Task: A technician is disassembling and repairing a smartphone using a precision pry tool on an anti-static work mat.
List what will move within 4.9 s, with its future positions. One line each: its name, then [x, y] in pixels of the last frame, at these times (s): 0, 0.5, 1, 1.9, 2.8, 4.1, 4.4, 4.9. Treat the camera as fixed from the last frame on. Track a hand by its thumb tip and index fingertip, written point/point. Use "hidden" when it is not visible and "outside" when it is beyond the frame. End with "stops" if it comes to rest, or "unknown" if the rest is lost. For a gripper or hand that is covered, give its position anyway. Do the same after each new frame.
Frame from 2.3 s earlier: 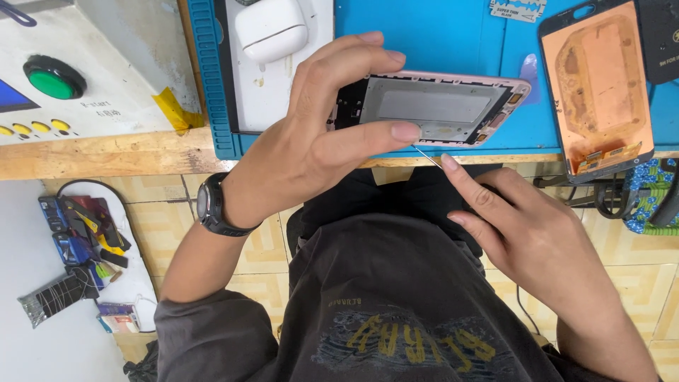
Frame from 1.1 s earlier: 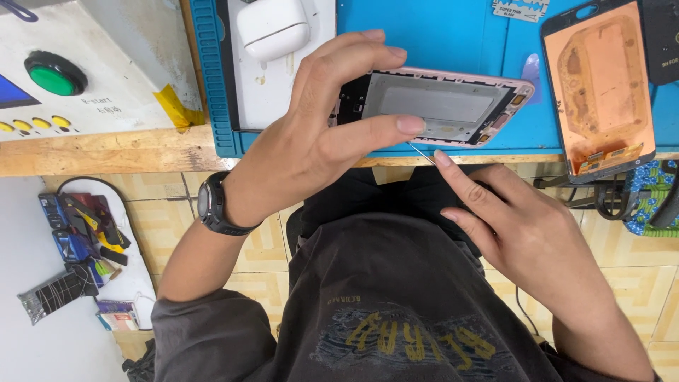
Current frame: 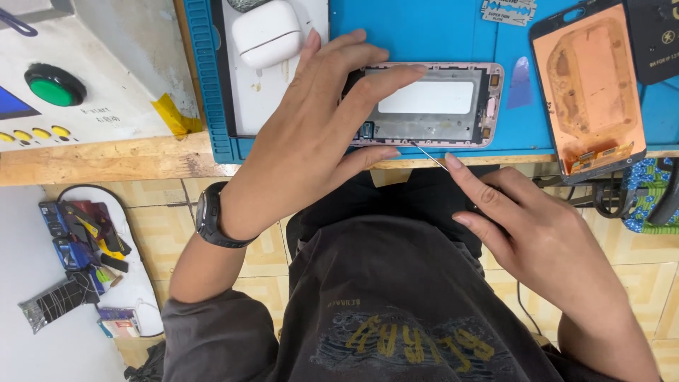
black-handled pry tool with thin metal shaft: [443, 167] [418, 158] [406, 154] [385, 158] [408, 150] [445, 183] [393, 269] [389, 352]
left hand: [397, 136]/[408, 73] [367, 127]/[386, 76] [355, 120]/[368, 74] [326, 113]/[363, 78] [331, 118]/[364, 76] [365, 160]/[377, 110] [364, 263]/[343, 273] [353, 356]/[334, 353]
right hand: [462, 221]/[451, 162] [439, 214]/[426, 150] [428, 213]/[412, 149] [409, 216]/[391, 153] [420, 213]/[407, 143] [441, 225]/[431, 149] [422, 300]/[386, 246] [405, 358]/[360, 339]

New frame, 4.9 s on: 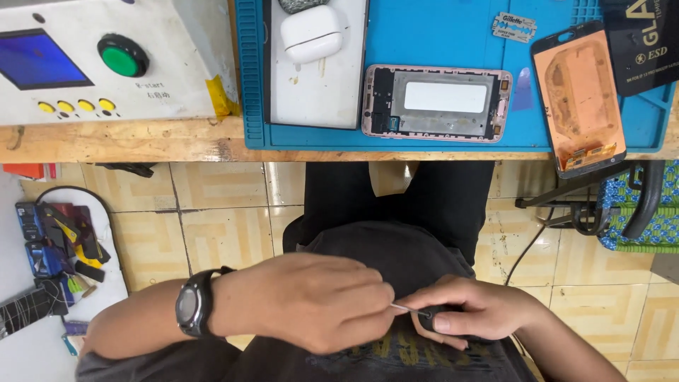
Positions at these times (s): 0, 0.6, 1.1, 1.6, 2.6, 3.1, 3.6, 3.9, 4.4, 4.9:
black-handled pry tool with thin metal shaft: [420, 313] [374, 270] [371, 279] [386, 263] [413, 261] [411, 260] [408, 254] [408, 262] [408, 269] [388, 258]
small grey metal blade: hidden hidden hidden hidden [442, 222] [440, 213] [434, 221] [436, 221] [432, 216] [413, 229]
left hand: [391, 311]/[370, 313] [380, 214]/[394, 231] [388, 219]/[408, 230] [406, 229]/[422, 220] [439, 233]/[436, 234] [440, 224]/[436, 226] [434, 236]/[426, 227] [435, 235]/[430, 231] [434, 228]/[428, 235] [406, 202]/[405, 229]
right hand: [432, 323]/[388, 306] [533, 205]/[525, 167] outside outside [452, 226]/[445, 214] [453, 217]/[446, 208] [446, 223]/[435, 209] [447, 226]/[437, 212] [445, 219]/[436, 211] [418, 241]/[427, 230]

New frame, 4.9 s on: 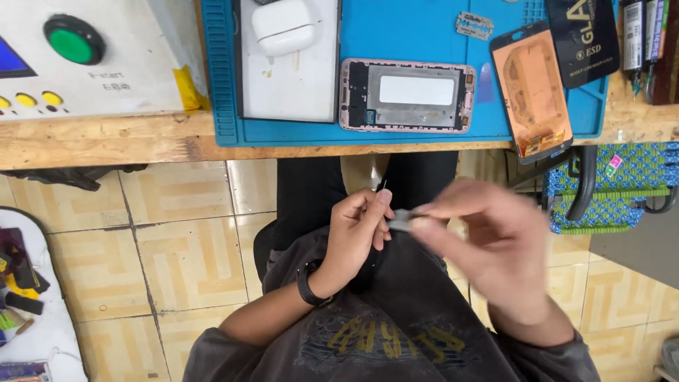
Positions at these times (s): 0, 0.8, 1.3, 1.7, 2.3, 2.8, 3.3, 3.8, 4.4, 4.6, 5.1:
black-handled pry tool with thin metal shaft: [371, 255] [381, 251] [425, 189] [436, 154] [445, 158] stops
left hand: [385, 197]/[386, 224] [388, 205]/[406, 224] [389, 158]/[386, 139] [370, 91]/[373, 43] [371, 82]/[373, 37] [344, 78]/[372, 32] [346, 79]/[373, 34] [348, 80]/[373, 33] [343, 85]/[373, 33] [343, 84]/[373, 33] [335, 90]/[372, 34]
right hand: [407, 231]/[415, 219] outside [418, 221]/[427, 163] [437, 191]/[425, 133] [453, 192]/[430, 135] [452, 188]/[427, 131] stops

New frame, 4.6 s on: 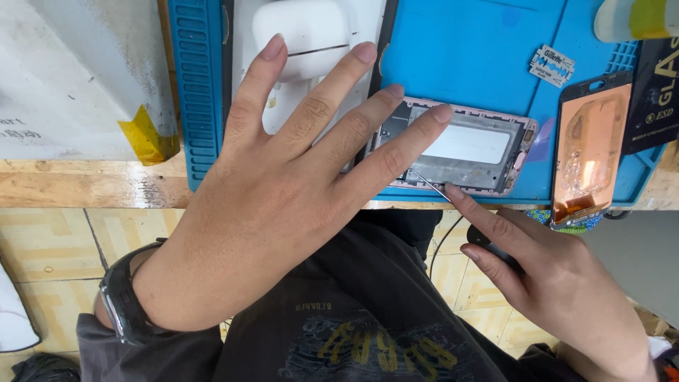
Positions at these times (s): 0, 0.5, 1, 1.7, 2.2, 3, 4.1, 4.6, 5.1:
pink smartphone frame: [453, 146] [452, 146] [453, 147] [454, 148] [451, 149] [447, 151] [450, 157] [464, 160] [467, 161]
black-handled pry tool with thin metal shaft: [469, 223] [470, 223] [470, 223] [470, 222] [468, 231] [480, 233] [474, 224] stops
left hand: [372, 152]/[442, 114] [359, 155]/[439, 113] [358, 167]/[437, 116] [364, 170]/[436, 123] [362, 154]/[439, 115] [358, 157]/[429, 119] [389, 151]/[443, 152] [422, 176]/[449, 170] [431, 179]/[451, 167]
right hand: [470, 260]/[455, 190] [471, 260]/[453, 190] [472, 260]/[456, 190] [472, 262]/[454, 191] [475, 262]/[444, 199] [487, 266]/[452, 206] [481, 260]/[444, 207] stops

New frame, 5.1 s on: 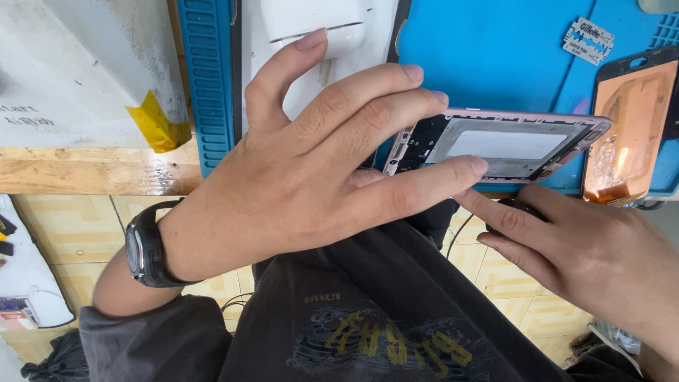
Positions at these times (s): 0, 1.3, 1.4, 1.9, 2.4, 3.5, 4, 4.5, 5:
pink smartphone frame: [494, 147] [491, 139] [492, 138] [470, 138] [467, 141] [478, 140] stops
black-handled pry tool with thin metal shaft: [502, 213] [501, 219] [502, 219] [510, 227] [493, 222] [500, 214] [499, 206] [493, 207] [492, 204]
left hand: [453, 166]/[478, 154] [429, 144]/[475, 143] [428, 142]/[474, 140] [416, 168]/[411, 188] [395, 177]/[407, 195] [392, 220]/[401, 224] [377, 217]/[386, 207] stops
right hand: [503, 248]/[469, 194] [497, 251]/[462, 197] [497, 254]/[464, 199] [510, 263]/[493, 196] [485, 247]/[467, 177] [487, 250]/[449, 188] [488, 252]/[443, 192] stops

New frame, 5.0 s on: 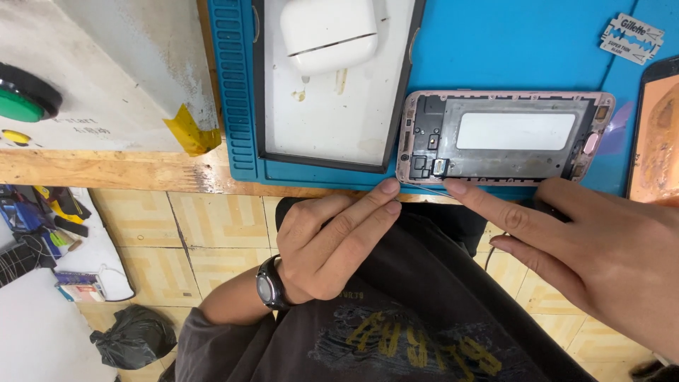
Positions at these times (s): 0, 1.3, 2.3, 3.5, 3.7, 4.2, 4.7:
black-handled pry tool with thin metal shaft: [520, 206] [520, 204] [520, 225] [505, 221] [520, 212] [520, 205] [519, 203]
left hand: [389, 208]/[395, 199] [391, 205]/[398, 197] [422, 175]/[430, 179] [403, 206]/[397, 221] [382, 197]/[375, 205] [394, 170]/[390, 167] [395, 167]/[389, 169]
right hand: [511, 257]/[462, 193] [509, 256]/[463, 191] [494, 256]/[500, 169] [493, 256]/[472, 169] [503, 255]/[461, 184] [510, 253]/[466, 188] [507, 249]/[460, 186]

